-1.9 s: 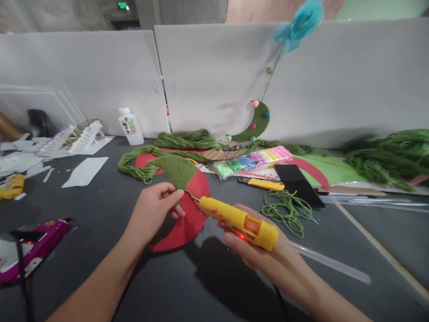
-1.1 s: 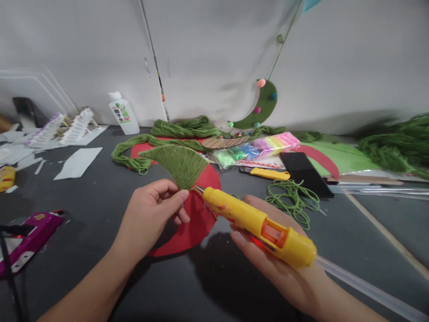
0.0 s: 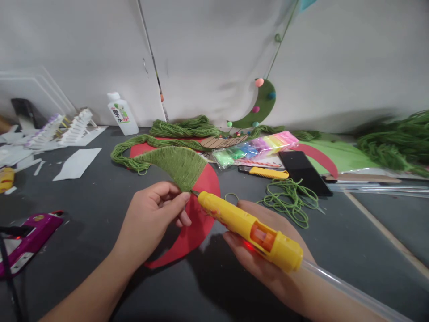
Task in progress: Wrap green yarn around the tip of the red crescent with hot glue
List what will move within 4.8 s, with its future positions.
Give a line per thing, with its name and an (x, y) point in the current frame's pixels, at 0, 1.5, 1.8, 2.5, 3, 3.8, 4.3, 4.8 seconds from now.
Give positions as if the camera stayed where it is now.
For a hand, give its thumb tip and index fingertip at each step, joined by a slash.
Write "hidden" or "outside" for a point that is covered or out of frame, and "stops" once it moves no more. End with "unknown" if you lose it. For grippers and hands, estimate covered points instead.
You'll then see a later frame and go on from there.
red crescent wrapped with green yarn: (199, 191) (200, 206) (192, 195) (170, 175) (196, 202) (202, 209) stops
yellow hot glue gun: (253, 232) (258, 227) (232, 228) (188, 230) (222, 245) stops
left hand: (190, 193)/(186, 205) (190, 195)/(185, 206) (180, 186)/(176, 196) (158, 168)/(155, 176) (189, 193)/(185, 205) (194, 197)/(189, 205) (191, 203)/(188, 210) (190, 203)/(183, 213)

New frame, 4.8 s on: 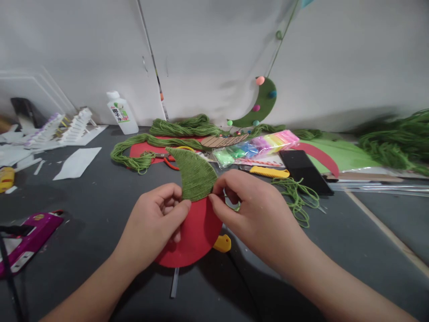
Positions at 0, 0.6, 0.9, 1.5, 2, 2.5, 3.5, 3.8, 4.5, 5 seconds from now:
red crescent wrapped with green yarn: (200, 210) (199, 211) (199, 210) (202, 207) (206, 208) (207, 206) (204, 220) (203, 222) (201, 224) (195, 224)
left hand: (190, 202)/(183, 212) (192, 202)/(183, 211) (188, 201)/(183, 212) (190, 196)/(183, 211) (173, 180)/(180, 188) (182, 181)/(181, 186) (201, 215)/(208, 204) (200, 212)/(201, 202) (204, 216)/(206, 199) (201, 211)/(206, 200)
right hand: (218, 195)/(222, 202) (215, 198)/(219, 204) (216, 198)/(220, 203) (215, 192)/(220, 181) (214, 189)/(222, 198) (216, 188)/(226, 197) (214, 201)/(221, 210) (212, 204)/(219, 212) stops

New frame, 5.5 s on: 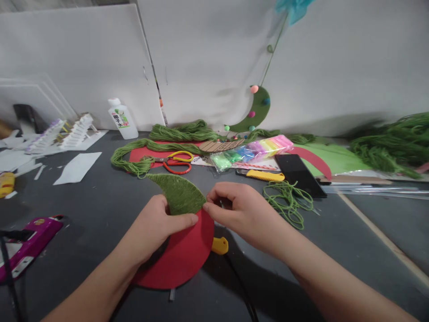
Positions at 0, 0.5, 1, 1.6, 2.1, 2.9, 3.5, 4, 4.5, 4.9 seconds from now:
red crescent wrapped with green yarn: (196, 229) (189, 225) (186, 226) (187, 232) (165, 207) (161, 198) (167, 205) (168, 207) stops
yellow hot glue gun: (219, 245) (219, 245) (219, 245) (219, 245) (189, 230) (219, 198) (225, 207) (224, 211) stops
left hand: (198, 213)/(201, 204) (194, 209)/(199, 203) (196, 210)/(199, 203) (198, 215)/(200, 210) (173, 189)/(171, 190) (165, 180)/(164, 181) (173, 184)/(173, 182) (174, 187)/(174, 187) (176, 187)/(177, 182) (176, 186)/(177, 181)
right hand: (209, 206)/(212, 215) (205, 202)/(207, 212) (205, 202)/(206, 212) (210, 208)/(208, 216) (207, 237)/(199, 229) (204, 214)/(202, 215) (206, 213)/(215, 216) (207, 217)/(221, 223) (211, 221)/(217, 224) (212, 222)/(217, 227)

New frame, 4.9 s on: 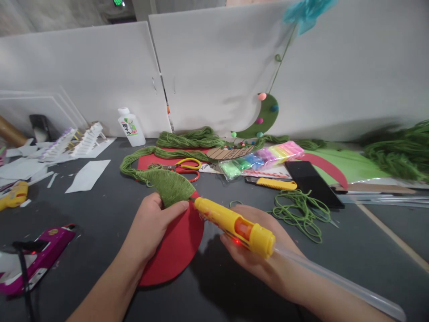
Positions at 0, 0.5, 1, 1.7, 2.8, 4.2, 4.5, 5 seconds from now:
red crescent wrapped with green yarn: (184, 223) (183, 223) (184, 223) (184, 223) (178, 212) (200, 246) (201, 249) (203, 252)
yellow hot glue gun: (239, 227) (240, 226) (238, 228) (238, 227) (247, 209) (232, 263) stops
left hand: (190, 200)/(189, 193) (190, 199)/(189, 194) (190, 200)/(189, 193) (190, 200)/(189, 193) (183, 194)/(182, 188) (203, 228)/(203, 231) (202, 231)/(202, 233) (206, 234)/(205, 235)
right hand: (229, 239)/(234, 245) (229, 237)/(236, 245) (229, 240)/(239, 248) (231, 241)/(240, 246) (229, 219)/(231, 222) (223, 232)/(225, 233) (225, 230)/(227, 236) (226, 229)/(224, 236)

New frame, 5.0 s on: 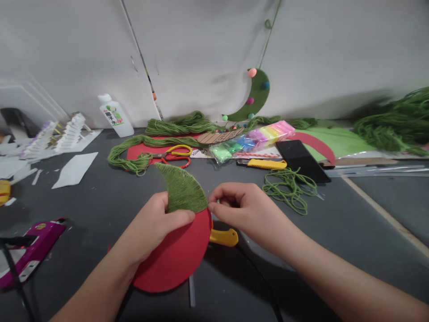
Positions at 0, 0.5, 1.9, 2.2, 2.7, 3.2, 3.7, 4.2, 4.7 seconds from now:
red crescent wrapped with green yarn: (190, 229) (191, 231) (190, 231) (191, 231) (199, 231) (206, 219) (194, 202) (210, 184) (211, 175)
left hand: (194, 213)/(193, 214) (202, 214)/(201, 207) (202, 212)/(201, 207) (203, 216)/(201, 210) (198, 223)/(205, 202) (192, 200)/(192, 192) (202, 210)/(202, 230) (196, 203)/(197, 220) (199, 195)/(202, 210)
right hand: (213, 206)/(210, 213) (215, 208)/(214, 213) (208, 207)/(210, 215) (213, 212)/(215, 217) (216, 205)/(215, 209) (227, 191)/(230, 197) (210, 244)/(205, 239) (211, 215)/(210, 225) (207, 215)/(206, 225)

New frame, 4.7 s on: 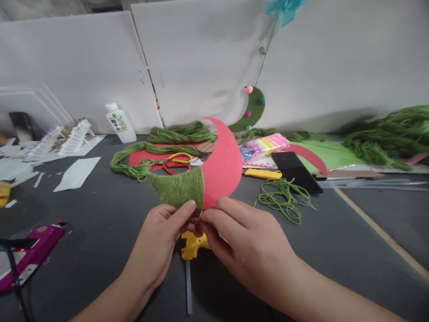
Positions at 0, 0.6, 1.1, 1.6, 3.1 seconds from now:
red crescent wrapped with green yarn: (210, 184) (219, 187) (221, 188) (213, 211) (216, 211)
left hand: (199, 202)/(201, 216) (198, 208)/(200, 221) (208, 218)/(209, 216) (204, 226)/(210, 212) (206, 213)/(201, 212)
right hand: (206, 221)/(204, 230) (208, 219)/(206, 225) (216, 216)/(220, 224) (222, 210)/(213, 195) (225, 207)/(235, 211)

